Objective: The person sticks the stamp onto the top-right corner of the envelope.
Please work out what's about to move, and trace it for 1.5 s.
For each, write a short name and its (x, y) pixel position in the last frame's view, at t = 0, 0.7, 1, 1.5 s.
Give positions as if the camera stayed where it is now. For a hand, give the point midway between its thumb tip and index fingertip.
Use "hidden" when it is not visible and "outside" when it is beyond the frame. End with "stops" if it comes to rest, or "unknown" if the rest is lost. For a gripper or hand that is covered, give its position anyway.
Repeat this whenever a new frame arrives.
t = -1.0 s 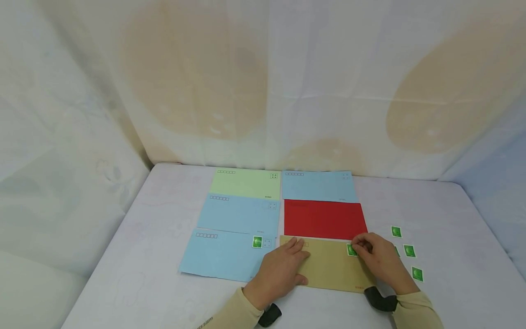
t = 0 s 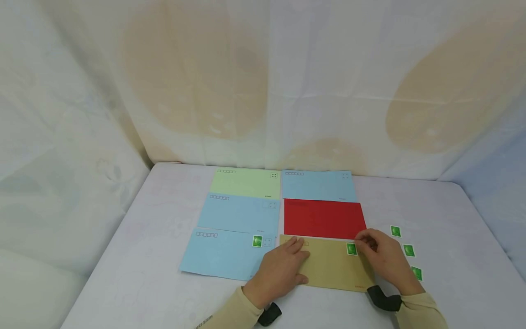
left hand: (311, 268) (311, 262) (309, 258) unknown
right hand: (360, 243) (368, 238) (370, 237) unknown

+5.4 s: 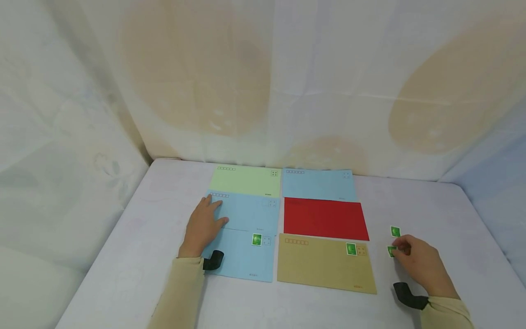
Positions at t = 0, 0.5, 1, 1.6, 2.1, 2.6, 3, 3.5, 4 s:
green postage stamp: (393, 251) (392, 253) (392, 254) (390, 246) (387, 242) (378, 239) (372, 237) (363, 230) (354, 225)
right hand: (399, 249) (399, 251) (400, 251) (399, 241) (396, 237) (389, 236) (382, 234) (372, 228) (363, 223)

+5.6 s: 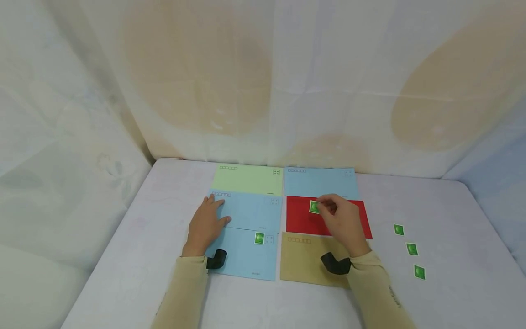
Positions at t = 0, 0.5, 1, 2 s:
green postage stamp: (315, 207) (303, 203) (294, 199) hidden
right hand: (322, 204) (310, 200) (300, 196) unknown

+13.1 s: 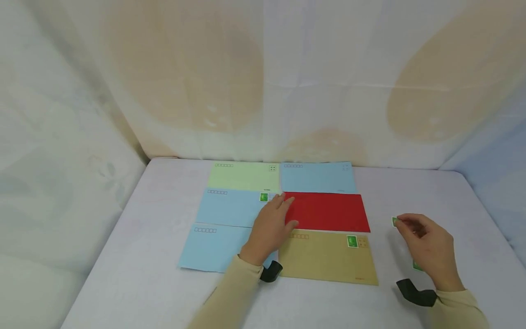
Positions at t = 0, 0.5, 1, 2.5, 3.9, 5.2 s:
green postage stamp: (417, 265) (417, 265) (417, 265) (418, 264) (418, 264) (398, 239)
right hand: (403, 221) (424, 235) (428, 249) (424, 261) (426, 263) (407, 234)

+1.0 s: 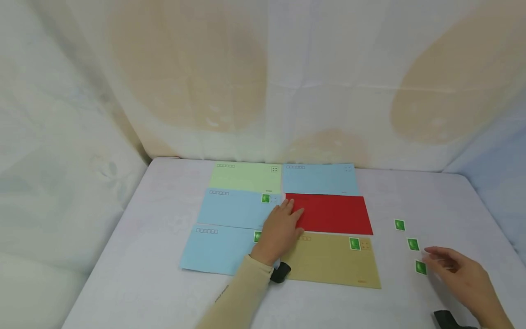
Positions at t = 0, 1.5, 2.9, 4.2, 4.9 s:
green postage stamp: (421, 268) (421, 267) (421, 267) (401, 241) (388, 230)
right hand: (430, 252) (427, 264) (429, 266) (410, 237) (397, 226)

